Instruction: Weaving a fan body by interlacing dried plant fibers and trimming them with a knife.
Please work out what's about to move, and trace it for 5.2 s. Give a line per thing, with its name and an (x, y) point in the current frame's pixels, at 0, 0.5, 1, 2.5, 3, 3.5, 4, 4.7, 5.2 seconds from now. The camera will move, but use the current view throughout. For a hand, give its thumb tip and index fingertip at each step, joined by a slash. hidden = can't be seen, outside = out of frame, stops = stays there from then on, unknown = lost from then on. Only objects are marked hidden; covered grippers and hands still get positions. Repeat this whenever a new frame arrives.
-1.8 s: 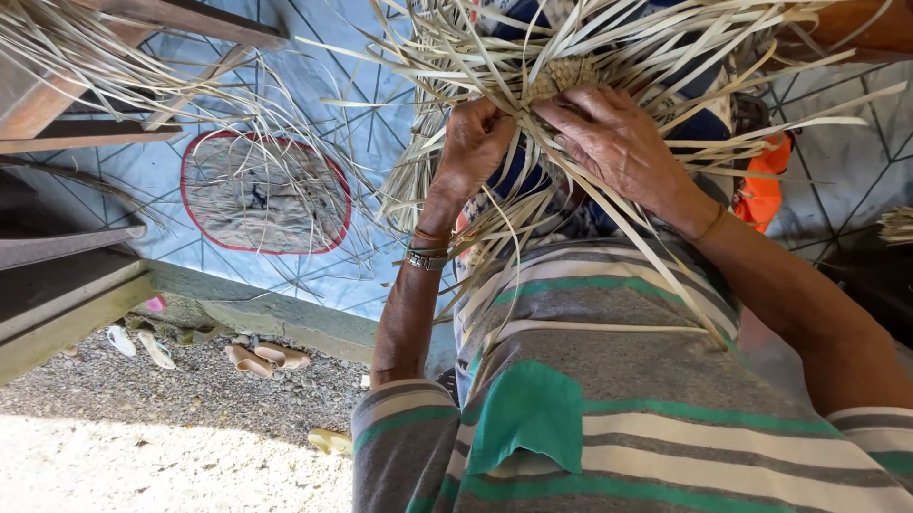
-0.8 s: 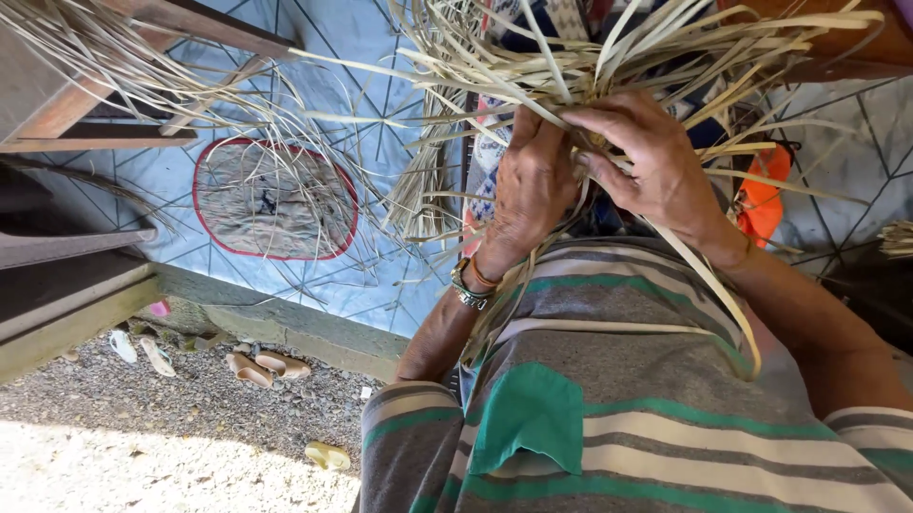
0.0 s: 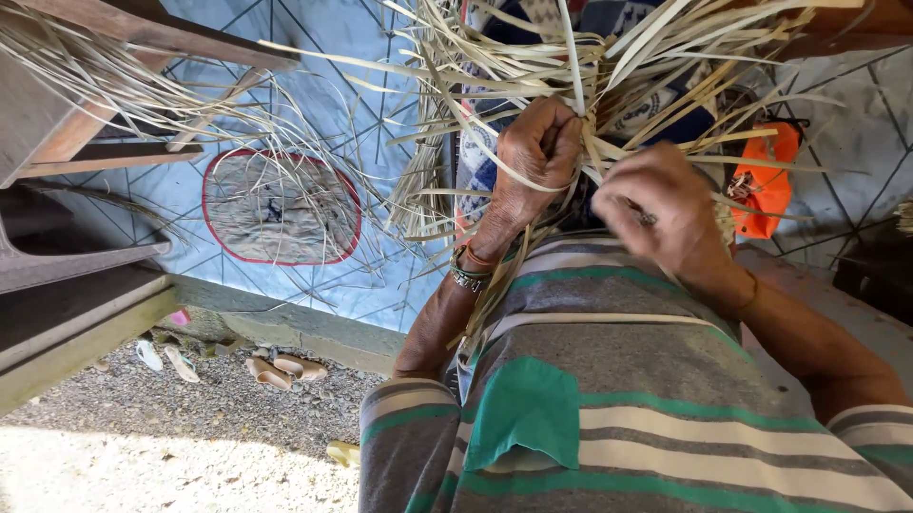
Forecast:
partly woven fan with loose fiber strips: (602, 103) (615, 104) (618, 82) (598, 86) (589, 89) (543, 96) (544, 98) (565, 119) (573, 126)
left hand: (570, 120)/(575, 138) (594, 135)/(596, 147) (609, 139)/(614, 120) (571, 135)/(564, 133) (566, 135)/(565, 110) (509, 122)/(500, 123) (515, 117)/(511, 131) (533, 126)/(541, 134) (559, 144)/(552, 150)
right hand: (599, 198)/(601, 200) (613, 175)/(615, 167) (661, 134)/(641, 127) (742, 98)/(671, 116) (582, 141)/(577, 106) (529, 125)/(501, 92) (554, 140)/(556, 121) (494, 207)/(495, 190) (505, 243)/(496, 228)

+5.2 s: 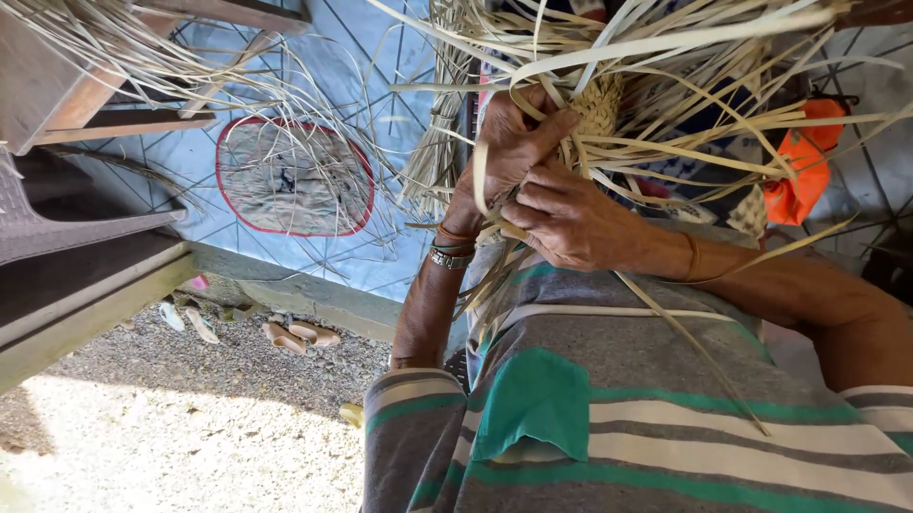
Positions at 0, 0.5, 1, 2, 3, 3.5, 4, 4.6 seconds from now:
partly woven fan with loose fiber strips: (592, 103) (701, 39) (696, 82) (699, 87) (698, 85) (700, 83) (699, 83) (690, 85)
left hand: (576, 122)/(568, 129) (749, 117)/(713, 64) (707, 166)/(722, 125) (682, 164)/(697, 116) (682, 157)/(699, 112) (585, 173)/(608, 133) (548, 166)/(551, 166) (510, 168)/(522, 148)
right hand: (514, 228)/(505, 212) (747, 134)/(781, 64) (741, 133)/(803, 66) (784, 84)/(792, 60) (784, 84)/(791, 64) (777, 85)/(811, 57) (776, 86)/(802, 58) (770, 104)/(772, 72)

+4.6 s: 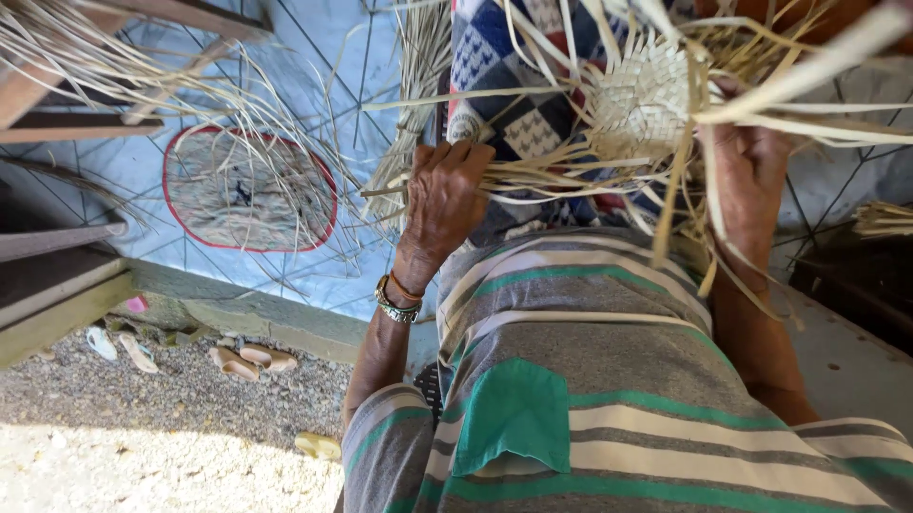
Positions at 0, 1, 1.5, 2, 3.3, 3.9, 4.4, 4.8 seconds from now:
partly woven fan with loose fiber strips: (645, 100) (636, 56) (633, 67) (610, 72) (634, 55) (561, 46) (562, 45) (557, 52)
right hand: (717, 120)/(717, 89) (673, 70)/(657, 117) (651, 92)/(669, 66) (649, 87)/(650, 99) (668, 102)/(679, 30) (587, 122)/(604, 50) (553, 128)/(558, 78) (545, 141)/(552, 85)

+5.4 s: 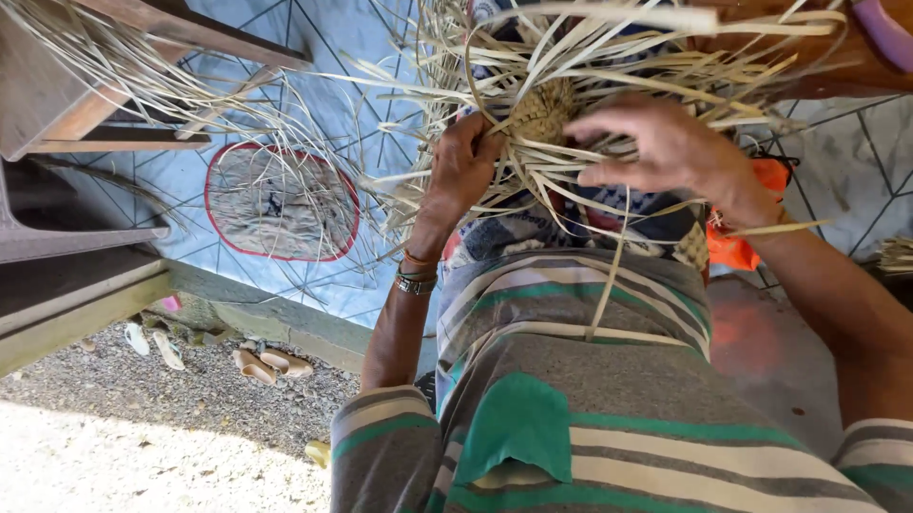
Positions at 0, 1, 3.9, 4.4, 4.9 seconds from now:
right hand: (589, 164)/(575, 136) (526, 133)/(517, 123) (502, 120)/(505, 100) (527, 149)/(513, 143) (510, 118)/(503, 115)

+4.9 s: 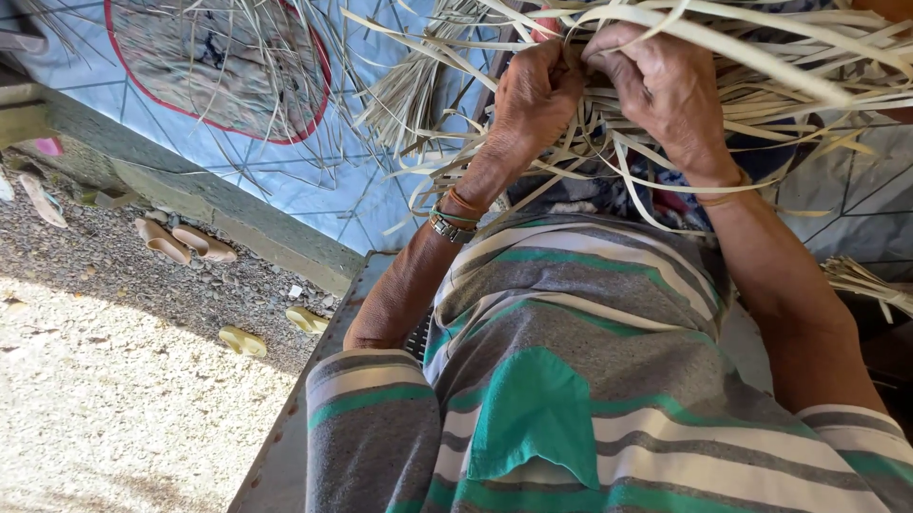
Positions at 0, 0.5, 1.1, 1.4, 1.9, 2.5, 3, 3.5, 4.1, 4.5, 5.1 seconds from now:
partly woven fan with loose fiber strips: (625, 50) (622, 49) (634, 66) (633, 78) (623, 84) (630, 69) (625, 71) (619, 57) (616, 57) (616, 62) (632, 57)
left hand: (572, 84)/(576, 85) (573, 76)/(572, 83) (562, 90)/(569, 95) (560, 96)/(555, 95) (554, 106)/(565, 100) (563, 91)/(565, 85) (569, 89)/(582, 68) (589, 89)/(582, 98) (578, 90)/(575, 93) (563, 98)/(572, 94) (583, 90)/(587, 94)
right hand: (592, 56)/(587, 50) (581, 40)/(579, 39) (599, 117)/(576, 110) (593, 128)/(576, 109) (606, 127)/(579, 107) (615, 143)/(610, 136) (589, 81)/(580, 63) (577, 52)/(579, 47) (569, 54)/(566, 45) (580, 77)/(578, 69) (595, 129)/(590, 122)

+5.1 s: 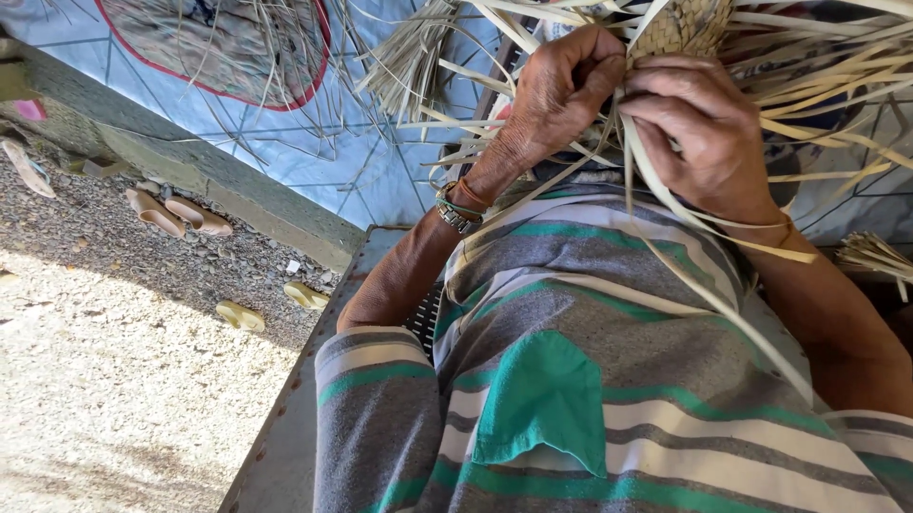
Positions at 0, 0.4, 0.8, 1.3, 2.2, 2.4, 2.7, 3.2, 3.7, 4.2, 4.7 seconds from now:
partly woven fan with loose fiber strips: (673, 34) (674, 30) (679, 35) (680, 36) (679, 38) (677, 41) (679, 41) (690, 40) (679, 37) (656, 40) (655, 49)
left hand: (614, 70)/(619, 75) (613, 71)/(616, 75) (626, 78)/(624, 82) (619, 84)/(621, 84) (626, 82)/(630, 75) (625, 82)/(623, 81) (631, 79)/(634, 80) (639, 71)/(633, 82) (610, 71)/(612, 71) (605, 70)/(597, 64) (600, 70)/(593, 69)
right hand: (626, 114)/(622, 106) (635, 113)/(645, 63) (631, 81)/(641, 87) (637, 94)/(637, 91) (662, 55)/(639, 49) (653, 49)/(632, 44) (652, 43)/(642, 59) (640, 99)/(638, 103) (655, 75)/(652, 62) (633, 65)/(631, 33) (630, 86)/(635, 54)

